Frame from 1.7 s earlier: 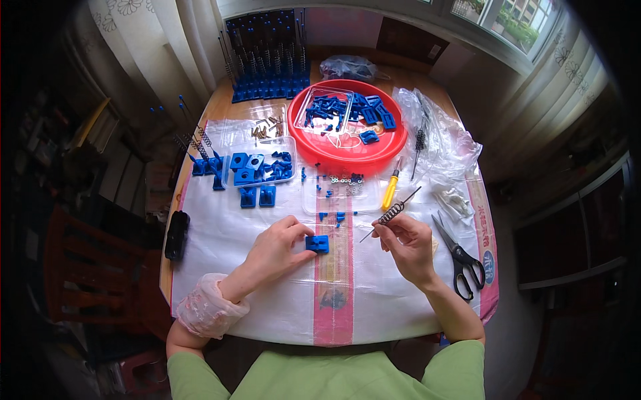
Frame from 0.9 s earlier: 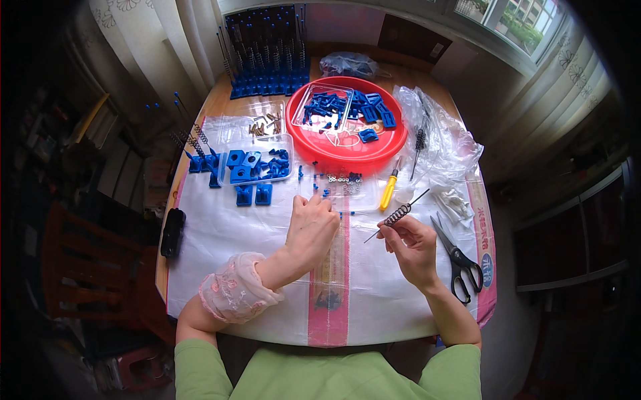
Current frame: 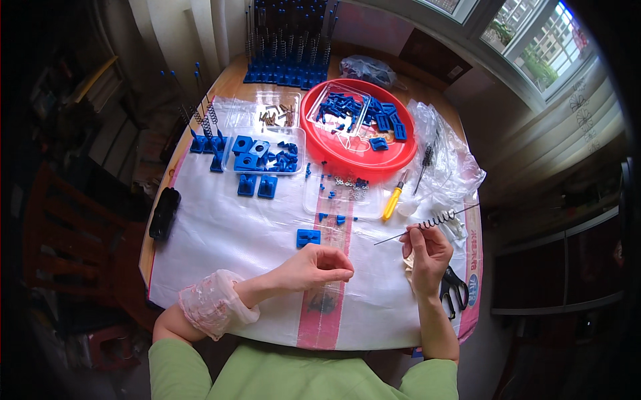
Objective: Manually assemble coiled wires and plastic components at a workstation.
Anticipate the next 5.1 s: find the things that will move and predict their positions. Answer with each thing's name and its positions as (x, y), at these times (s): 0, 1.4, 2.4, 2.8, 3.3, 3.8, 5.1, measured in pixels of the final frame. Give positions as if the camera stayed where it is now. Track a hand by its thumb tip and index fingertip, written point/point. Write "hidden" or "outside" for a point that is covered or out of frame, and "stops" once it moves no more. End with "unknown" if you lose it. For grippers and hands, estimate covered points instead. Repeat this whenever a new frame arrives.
thin metal rod with black coil spring: (433, 222) (437, 243) (421, 265) (420, 265) (418, 264) (417, 265) (422, 269)
left hand: (349, 275)/(352, 274) (345, 256)/(353, 258) (346, 262)/(354, 266) (347, 262)/(355, 267) (347, 262)/(355, 267) (347, 261)/(355, 266) (343, 254)/(351, 259)
right hand: (413, 230)/(409, 228) (411, 245)/(410, 246) (394, 265)/(396, 262) (391, 266)/(393, 261) (390, 266)/(393, 260) (390, 266)/(391, 261) (396, 266)/(398, 262)

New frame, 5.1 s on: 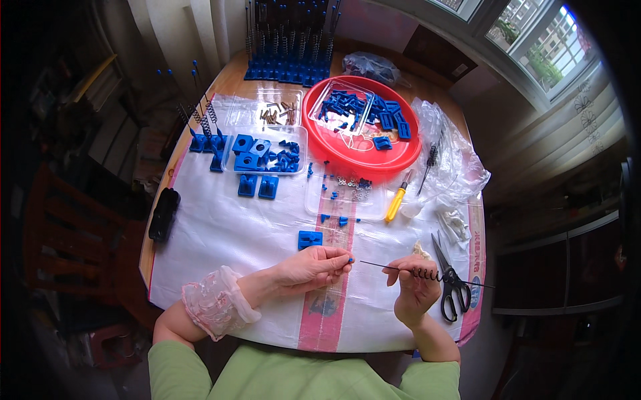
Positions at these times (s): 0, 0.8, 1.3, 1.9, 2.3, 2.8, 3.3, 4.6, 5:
thin metal rod with black coil spring: (426, 274) (419, 276) (418, 276) (418, 276) (419, 277) (419, 277) (417, 280) (415, 284) (415, 284)
right hand: (399, 271)/(401, 266) (387, 273)/(393, 269) (386, 273)/(392, 269) (386, 273)/(392, 269) (388, 274)/(392, 270) (386, 274)/(391, 269) (385, 275)/(389, 270) (383, 279)/(390, 273) (382, 279)/(387, 273)

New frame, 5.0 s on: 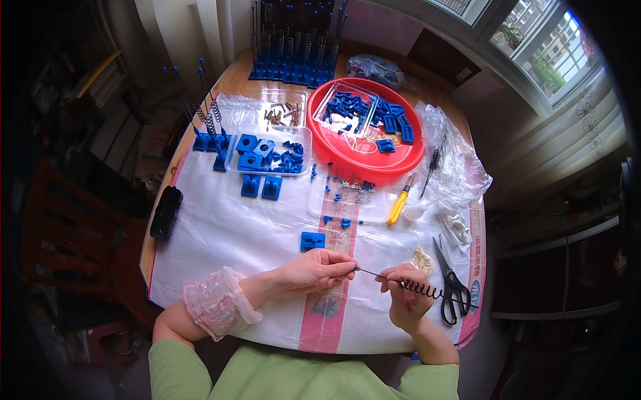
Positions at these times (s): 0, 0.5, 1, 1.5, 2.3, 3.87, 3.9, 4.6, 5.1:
thin metal rod with black coil spring: (417, 287) (413, 291) (410, 284) (364, 270) (364, 272) (363, 268) stops
crumpled cream cloth: (422, 260) (422, 260) (422, 260) (422, 260) (422, 260) (352, 294) (352, 294) (356, 301) (358, 301)
left hand: (348, 265)/(358, 268) (350, 266)/(359, 269) (351, 263)/(359, 256) (355, 276)/(370, 255) (357, 278)/(373, 268) (353, 274)/(369, 262) stops
right hand: (384, 281)/(390, 275) (379, 282)/(387, 278) (380, 277)/(385, 273) (354, 273)/(355, 267) (433, 253)/(440, 248) (350, 277)/(349, 269) (350, 278)/(349, 271) (349, 275)/(356, 267) (351, 273)/(358, 265)

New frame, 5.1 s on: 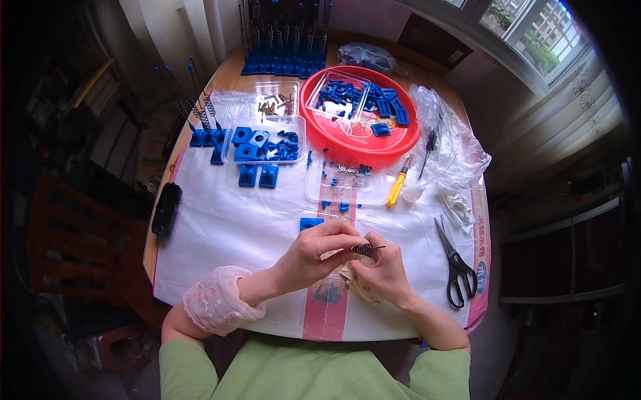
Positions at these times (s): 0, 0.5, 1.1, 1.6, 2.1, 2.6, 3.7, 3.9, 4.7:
crumpled cream cloth: (359, 283) (359, 279) (358, 279) (369, 281) (354, 275) (356, 274) (392, 265) (409, 254) (411, 256)
right hand: (353, 257)/(360, 249) (356, 251)/(363, 247) (351, 254)/(352, 250) (356, 262)/(358, 255) (348, 260)/(358, 250) (353, 259)/(363, 250) (385, 244)/(392, 241) (408, 231)/(414, 228) (350, 257)/(352, 248)

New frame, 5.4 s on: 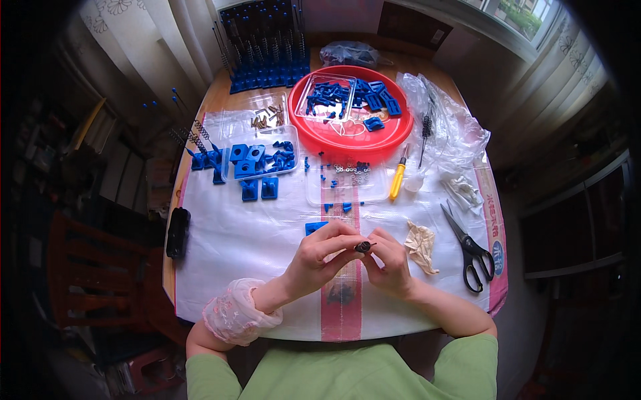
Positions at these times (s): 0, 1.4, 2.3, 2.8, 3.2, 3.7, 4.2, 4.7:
left hand: (358, 256)/(369, 242) (330, 258)/(319, 259) (346, 304)/(343, 302) (350, 300)/(342, 300) (349, 300)/(342, 299) (319, 221)/(314, 223) (320, 212)/(324, 205) (322, 215)/(327, 208)

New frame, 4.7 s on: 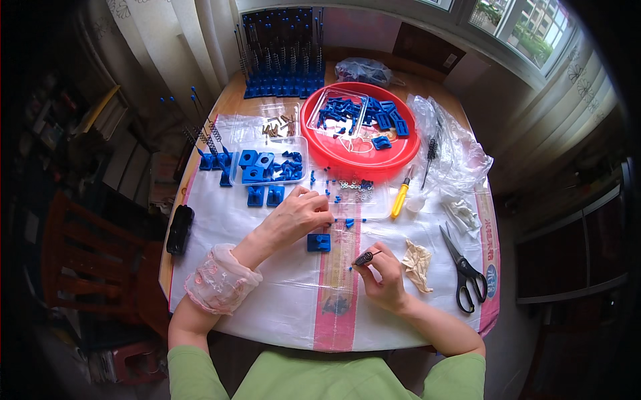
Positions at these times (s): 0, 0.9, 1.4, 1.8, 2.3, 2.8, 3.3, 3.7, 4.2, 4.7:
small blue plastic cone: (330, 222) (369, 238) (376, 247) (380, 234) (384, 238) (375, 244) (370, 247) (380, 248) (387, 248) (386, 251)
left hand: (324, 227)/(329, 221) (367, 246)/(374, 236) (373, 257)/(385, 239) (375, 242)/(384, 225) (379, 246)/(388, 229) (371, 256)/(389, 238) (341, 261)/(346, 210) (313, 241)/(309, 246) (298, 229)/(303, 237) (281, 206)/(296, 224)

